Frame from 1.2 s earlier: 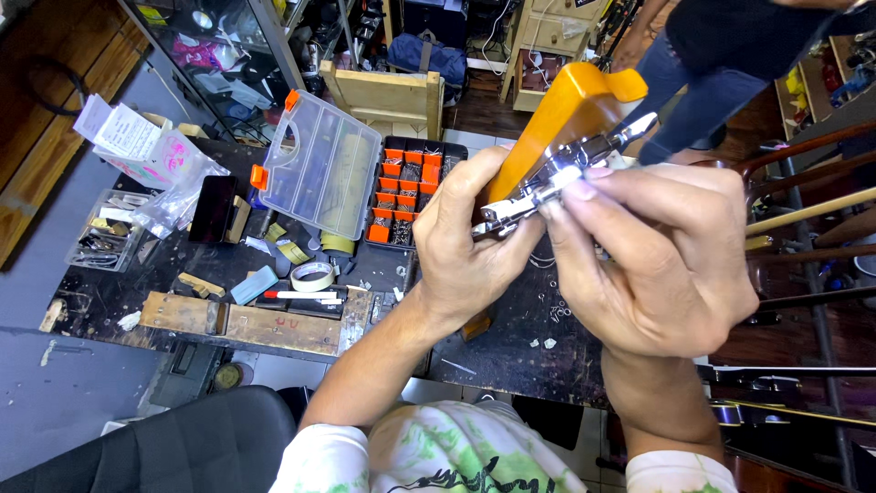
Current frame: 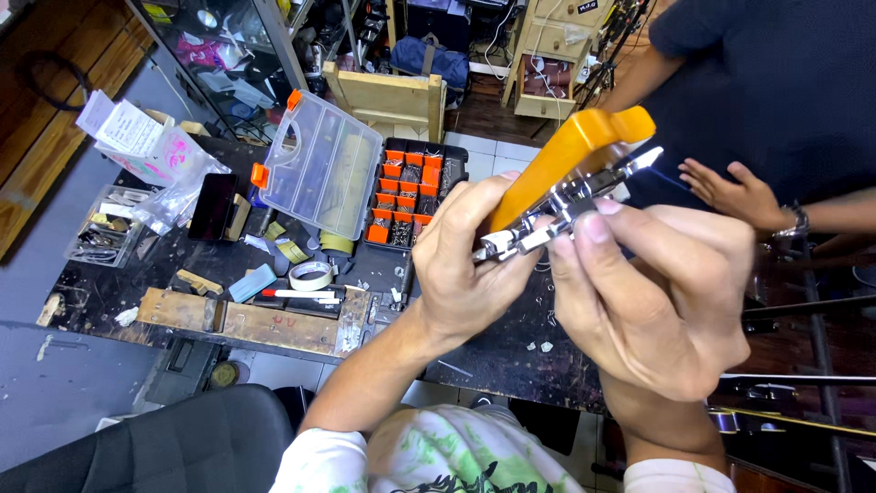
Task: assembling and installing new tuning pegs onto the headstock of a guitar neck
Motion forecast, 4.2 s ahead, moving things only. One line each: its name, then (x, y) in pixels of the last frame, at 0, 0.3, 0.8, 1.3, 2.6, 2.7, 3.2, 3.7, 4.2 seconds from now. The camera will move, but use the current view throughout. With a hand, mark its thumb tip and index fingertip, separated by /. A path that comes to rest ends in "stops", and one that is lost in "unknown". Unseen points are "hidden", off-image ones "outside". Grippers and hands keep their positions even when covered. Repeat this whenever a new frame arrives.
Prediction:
amber wooden guitar neck: (554, 167) (558, 174) (558, 176) (542, 165) (527, 158) (526, 156) (531, 153) (538, 151) (437, 150)
chrome tuning peg: (578, 208) (577, 208) (558, 220) (532, 204) (518, 199) (518, 197) (518, 193) (514, 185) (418, 169)
left hand: (551, 225)/(503, 183) (542, 226)/(513, 196) (543, 231)/(505, 196) (494, 249)/(506, 176) (494, 199)/(474, 174) (491, 199)/(471, 173) (483, 196)/(477, 160) (498, 221)/(499, 136) (412, 192)/(401, 155)
right hand: (566, 225)/(581, 221) (550, 228)/(564, 218) (550, 230)/(635, 102) (527, 211)/(614, 112) (516, 211)/(595, 106) (516, 212)/(591, 109) (519, 197)/(600, 112) (510, 197)/(607, 117) (626, 196)/(625, 150)

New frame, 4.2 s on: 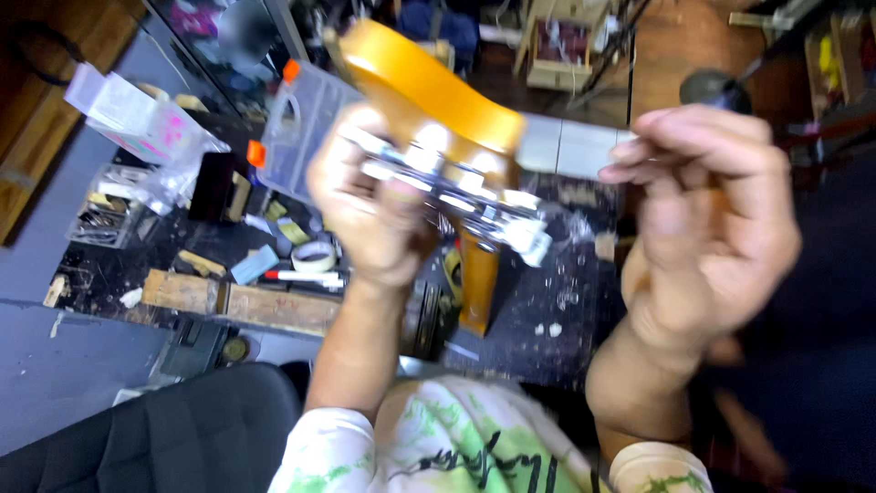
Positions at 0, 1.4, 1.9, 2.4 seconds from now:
amber wooden guitar neck: (438, 137) (453, 251) (478, 251) (470, 248)
chrome tuning peg: (416, 159) (470, 231) (502, 233) (491, 230)
small chrome tuner bushing: hidden (569, 220) (545, 216) (515, 226)
left hand: (408, 189)/(399, 141) (405, 237)/(481, 183) (441, 249)/(486, 191) (432, 246)/(474, 197)
right hand: (660, 194)/(659, 135) (581, 226)/(615, 216) (557, 237)/(577, 221) (551, 242)/(546, 224)

